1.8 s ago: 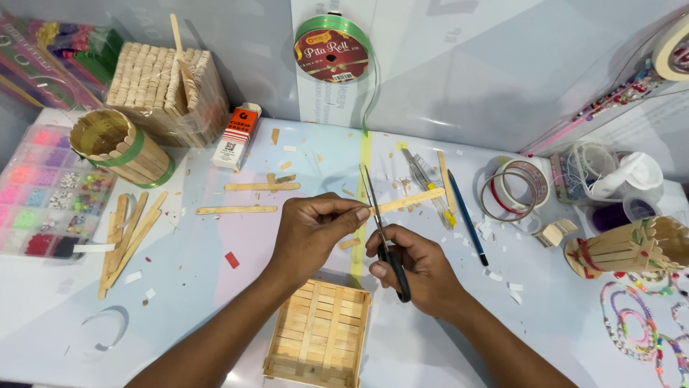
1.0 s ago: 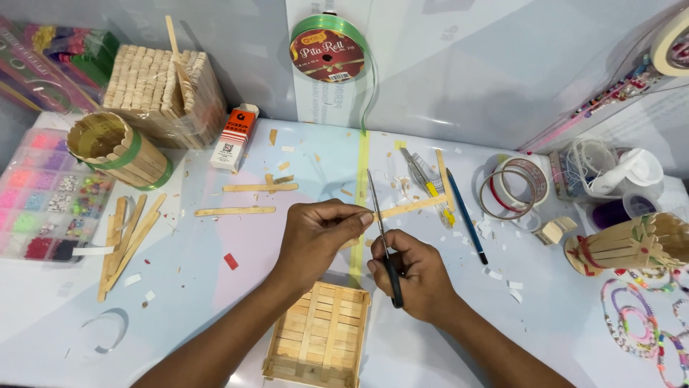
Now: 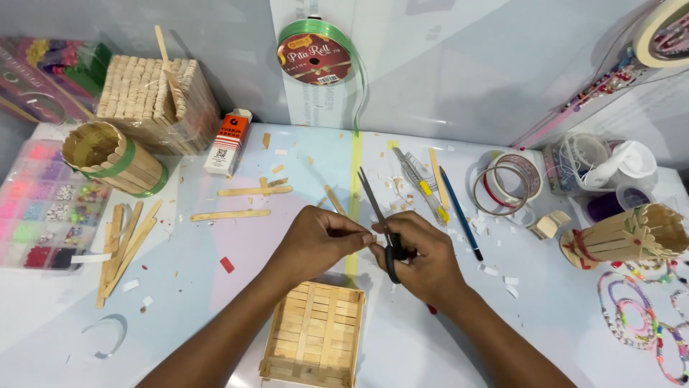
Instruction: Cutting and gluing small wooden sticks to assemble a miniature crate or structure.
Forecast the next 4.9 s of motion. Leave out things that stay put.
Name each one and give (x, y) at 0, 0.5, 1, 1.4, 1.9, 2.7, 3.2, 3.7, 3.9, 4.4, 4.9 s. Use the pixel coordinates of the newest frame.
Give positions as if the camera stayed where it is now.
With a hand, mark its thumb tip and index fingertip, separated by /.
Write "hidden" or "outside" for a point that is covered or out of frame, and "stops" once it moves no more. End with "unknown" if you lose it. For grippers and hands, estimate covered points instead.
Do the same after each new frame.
black-handled scissors: (385, 230) (393, 224) (406, 222) (410, 221) (402, 224) (383, 229) (403, 216) (409, 218) (401, 219) (392, 222) (389, 225)
flat wooden craft stick: (335, 200) (335, 200) (335, 200) (335, 200) (335, 200) (335, 200) (333, 200) (345, 206) (360, 214) (364, 222) (368, 229)
short wooden stick piece: (372, 238) (371, 234) (376, 233) (378, 230) (358, 219) (369, 234) (386, 223) (385, 220) (383, 224) (378, 227) (378, 231)
left hand: (364, 239)/(370, 234) (365, 242)/(370, 226) (369, 241)/(374, 227) (370, 239)/(374, 224) (348, 215)/(353, 210) (356, 227)/(361, 224) (341, 218)/(321, 184) (328, 192)/(331, 188) (349, 209)/(351, 203) (361, 221)/(364, 218) (367, 228)/(369, 224)
right hand: (370, 245)/(375, 230) (377, 240)/(379, 233) (388, 244)/(389, 232) (393, 240)/(395, 230) (384, 236)/(388, 226) (373, 239)/(381, 234) (388, 230)/(397, 224) (390, 229)/(395, 222) (389, 232)/(394, 224) (383, 235)/(391, 224) (381, 238)/(388, 232)

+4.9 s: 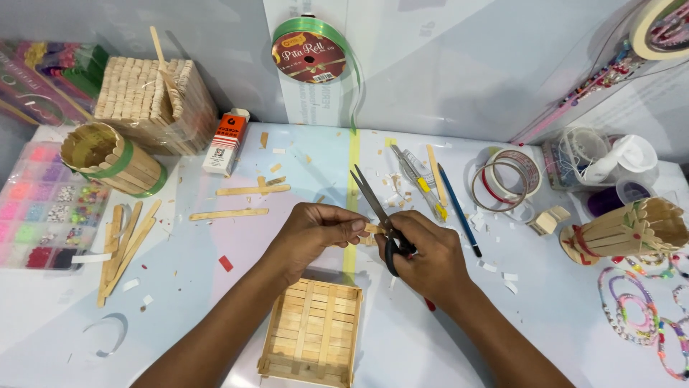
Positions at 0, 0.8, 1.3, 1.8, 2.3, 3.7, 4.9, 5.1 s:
black-handled scissors: (385, 222) (389, 222) (390, 224) (390, 223) (391, 224) (384, 252) (382, 239) (381, 238)
flat wooden craft stick: (364, 226) (366, 229) (367, 229) (368, 229) (369, 229) (350, 175) (383, 204) (380, 205)
short wooden stick piece: (375, 228) (376, 230) (377, 230) (379, 230) (379, 230) (345, 216) hidden hidden
left hand: (364, 225)/(366, 221) (363, 226)/(371, 223) (364, 226)/(371, 222) (367, 226)/(372, 222) (366, 225)/(372, 223) (319, 180)/(320, 179) (354, 207)/(356, 208) (355, 207)/(355, 209)
right hand: (378, 235)/(384, 228) (377, 234)/(385, 227) (377, 234)/(385, 228) (377, 231)/(387, 228) (379, 232)/(388, 230) (361, 276)/(370, 271) (359, 259)/(373, 262) (360, 256)/(372, 264)

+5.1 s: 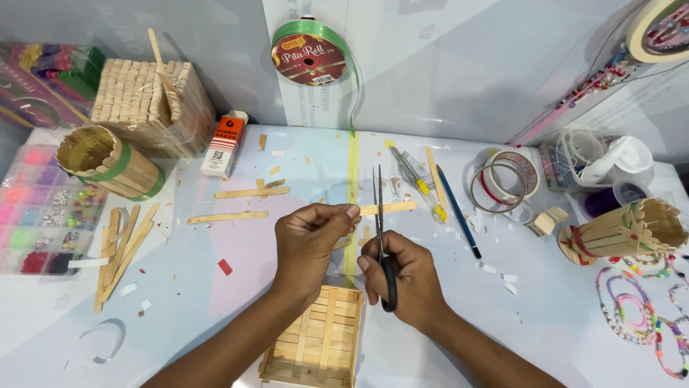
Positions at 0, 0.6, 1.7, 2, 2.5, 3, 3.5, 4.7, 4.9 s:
black-handled scissors: (381, 241) (376, 245) (398, 246) (396, 232) (396, 238) (374, 218) (324, 199) (360, 251) (363, 240)
clear and yellow utility knife: (419, 184) (419, 184) (419, 184) (419, 184) (419, 184) (419, 184) (419, 184) (430, 255) (436, 255)
flat wooden craft stick: (380, 208) (372, 215) (341, 225) hidden hidden hidden hidden hidden hidden
left hand: (355, 211)/(355, 212) (350, 215)/(354, 220) (325, 221)/(329, 211) (352, 237)/(366, 207) (380, 251)/(388, 236) (361, 219)/(364, 214) (312, 181)/(322, 183) (366, 234)/(369, 243) (358, 220)/(365, 223)
right hand: (360, 259)/(373, 268) (355, 262)/(368, 274) (391, 283)/(394, 271) (382, 257)/(401, 235) (391, 230)/(401, 216) (366, 256)/(384, 203) (422, 207)/(422, 195) (384, 249)/(386, 238) (397, 237)/(401, 228)

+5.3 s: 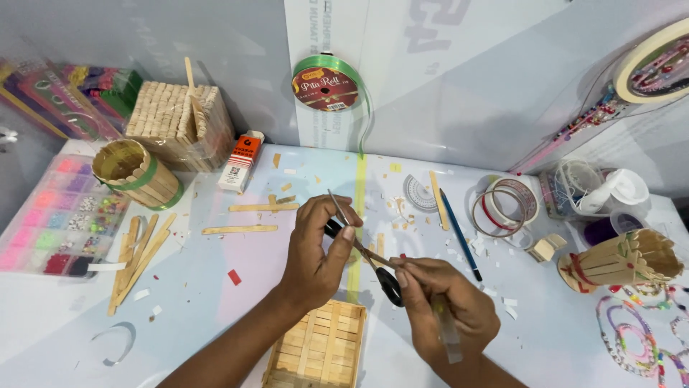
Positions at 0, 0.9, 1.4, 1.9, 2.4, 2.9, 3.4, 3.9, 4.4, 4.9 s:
black-handled scissors: (361, 248) (356, 266) (361, 273) (363, 272) (363, 272) (363, 273) (366, 275) (361, 274) (356, 267) (361, 276)
clear and yellow utility knife: (442, 319) (441, 276) (407, 254) (409, 248) (416, 245) (413, 241) (415, 235) (429, 232) (433, 238) (414, 268)
left hand: (347, 227)/(356, 223) (352, 231)/(344, 253) (358, 237)/(349, 257) (361, 237)/(349, 257) (361, 236)/(350, 256) (363, 237)/(351, 257) (367, 241)/(361, 263) (363, 236)/(352, 257) (351, 230)/(355, 256) (362, 238)/(352, 258)
right hand: (401, 275)/(406, 270) (438, 274)/(401, 239) (387, 261)/(397, 231) (388, 254)/(401, 226) (390, 250)/(405, 222) (393, 246)/(407, 220) (397, 240)/(411, 216) (409, 236)/(422, 211) (415, 246)/(410, 227) (398, 272)/(390, 258)

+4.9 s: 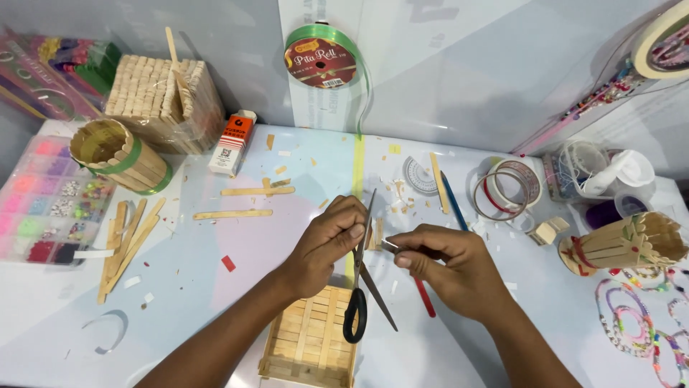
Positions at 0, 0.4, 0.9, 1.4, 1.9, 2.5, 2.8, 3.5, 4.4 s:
black-handled scissors: (358, 264) (363, 267) (364, 266) (364, 266) (362, 265) (390, 297) (389, 296) (372, 286) (374, 293)
clear and yellow utility knife: (415, 255) (414, 264) (417, 260) (420, 256) (414, 237) (398, 245) (403, 247) (381, 239) (388, 249)
left hand: (360, 224)/(349, 245) (365, 228)/(356, 250) (366, 229)/(361, 250) (368, 229)/(361, 250) (364, 223)/(357, 251) (403, 259)/(391, 277) (403, 259)/(390, 278) (383, 243)/(382, 269) (391, 254)/(381, 279)
right hand: (398, 259)/(388, 245) (383, 269)/(375, 254) (385, 261)/(380, 247) (390, 255)/(382, 239) (403, 240)/(393, 232) (419, 220)/(416, 221) (440, 212)/(427, 219) (428, 219)/(424, 215) (499, 209)/(515, 242)

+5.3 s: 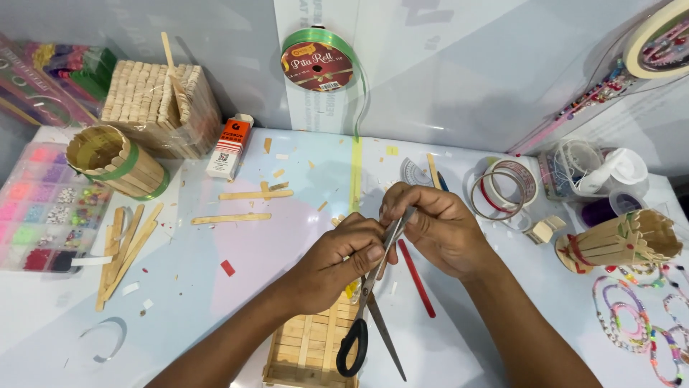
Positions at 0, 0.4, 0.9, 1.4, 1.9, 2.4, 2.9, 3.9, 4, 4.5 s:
black-handled scissors: (367, 292) (364, 295) (359, 288) (337, 272) (278, 222) (269, 251) (327, 272) (338, 281) stops
clear and yellow utility knife: (380, 248) (381, 249) (405, 219) (428, 229) (399, 261) (394, 270) (412, 244) (398, 250) stops
left hand: (380, 243)/(374, 277) (381, 246)/(377, 282) (370, 240)/(369, 269) (330, 246)/(328, 254) (304, 185)/(298, 219) (319, 221)/(297, 254) (335, 217)/(324, 247) (344, 226)/(334, 253) stops
right hand: (406, 210)/(395, 216) (405, 216)/(398, 224) (436, 180)/(427, 185) (420, 226)/(417, 220) (386, 254)/(371, 249) (374, 271)/(355, 258) (388, 237)/(377, 237) (368, 244)/(361, 243) stops

